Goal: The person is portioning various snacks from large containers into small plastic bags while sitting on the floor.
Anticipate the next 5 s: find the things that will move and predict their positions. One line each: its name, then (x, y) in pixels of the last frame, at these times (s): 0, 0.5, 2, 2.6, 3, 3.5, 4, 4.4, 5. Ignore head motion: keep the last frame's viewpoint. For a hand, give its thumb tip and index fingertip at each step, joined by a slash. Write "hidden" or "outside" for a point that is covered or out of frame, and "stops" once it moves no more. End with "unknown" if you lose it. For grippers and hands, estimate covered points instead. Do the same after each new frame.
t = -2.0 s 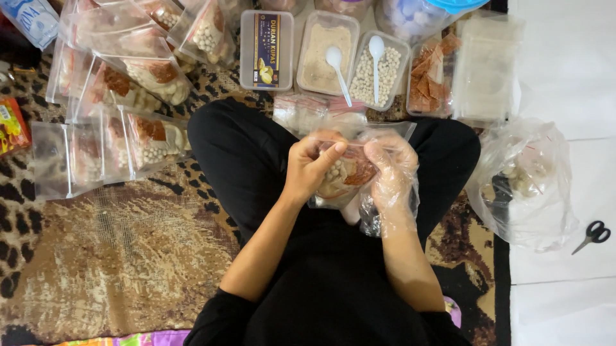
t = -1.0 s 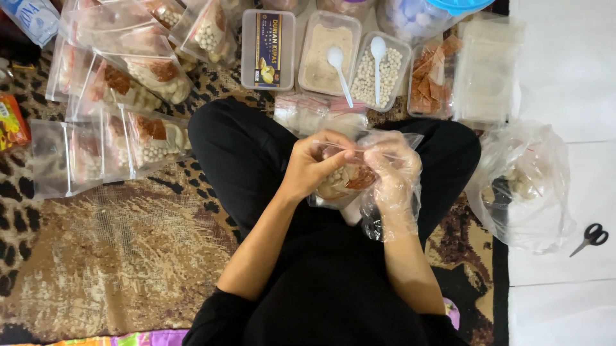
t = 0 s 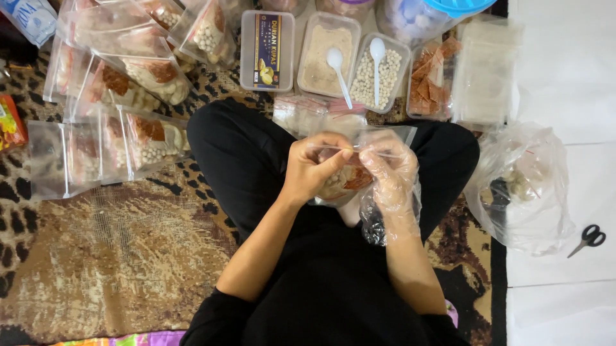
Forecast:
clear zip pouch filled with snacks: (346, 175) (348, 175) (351, 173) (350, 175) (345, 171) (342, 187) (357, 175) (342, 167) (236, 188)
left hand: (354, 153)/(351, 148) (352, 149)/(350, 146) (351, 160)/(349, 154) (356, 164)/(351, 157) (346, 150)/(341, 147) (324, 136)/(340, 138) (358, 195)/(346, 186) (347, 180)/(334, 156) (259, 206)/(245, 185)
right hand: (360, 154)/(366, 154) (378, 148)/(382, 155) (358, 167)/(365, 163) (352, 164)/(359, 161) (363, 159)/(375, 158) (375, 140)/(382, 153) (410, 126)/(394, 147) (358, 139)/(370, 137) (277, 140)/(273, 137)

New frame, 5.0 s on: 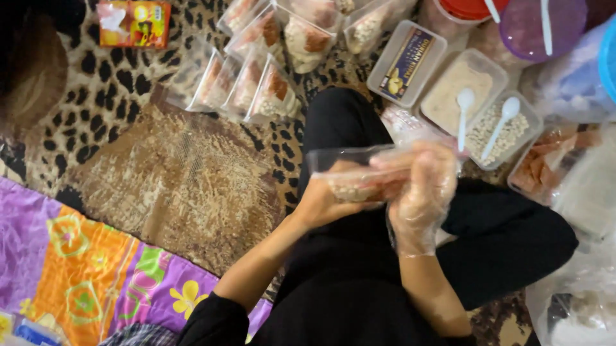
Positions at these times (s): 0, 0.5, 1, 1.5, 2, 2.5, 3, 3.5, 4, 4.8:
clear zip pouch filled with snacks: (364, 177) (208, 177) (220, 140) (220, 133) (219, 131) (220, 136) (225, 147) (363, 155) (476, 181) (492, 169)
left hand: (374, 202)/(367, 177) (233, 175)/(216, 175) (241, 140)/(225, 140) (245, 134)/(227, 135) (249, 138)/(211, 136) (249, 139)/(241, 143) (253, 149)/(240, 148) (363, 187)/(362, 162) (458, 228)/(483, 162) (454, 219)/(465, 167)
right hand: (439, 155)/(425, 148) (479, 165)/(480, 160) (478, 181)/(482, 173) (469, 177)/(470, 173) (469, 181)/(470, 174) (469, 181)/(470, 175) (466, 184)/(466, 177) (439, 180)/(432, 152) (485, 180)/(483, 165) (480, 187)/(500, 165)

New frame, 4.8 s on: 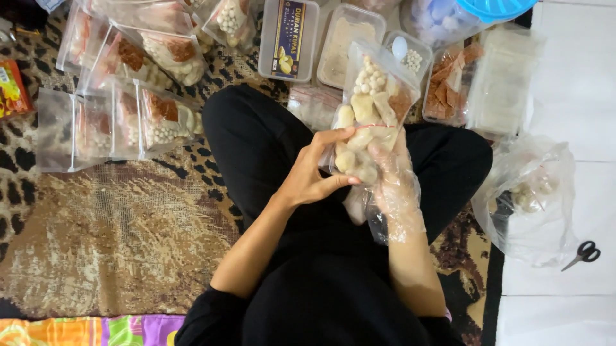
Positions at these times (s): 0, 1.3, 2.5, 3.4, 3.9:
clear zip pouch filled with snacks: (371, 120) (381, 132) (108, 217) (121, 184) (118, 182)
left hand: (358, 180)/(348, 127) (307, 178)/(315, 118) (145, 213)/(124, 219) (153, 175)/(113, 192) (163, 205)/(133, 213)
right hand: (372, 140)/(387, 110) (359, 161)/(379, 118) (356, 127)/(358, 116) (339, 141)/(338, 135) (348, 141)/(348, 138)

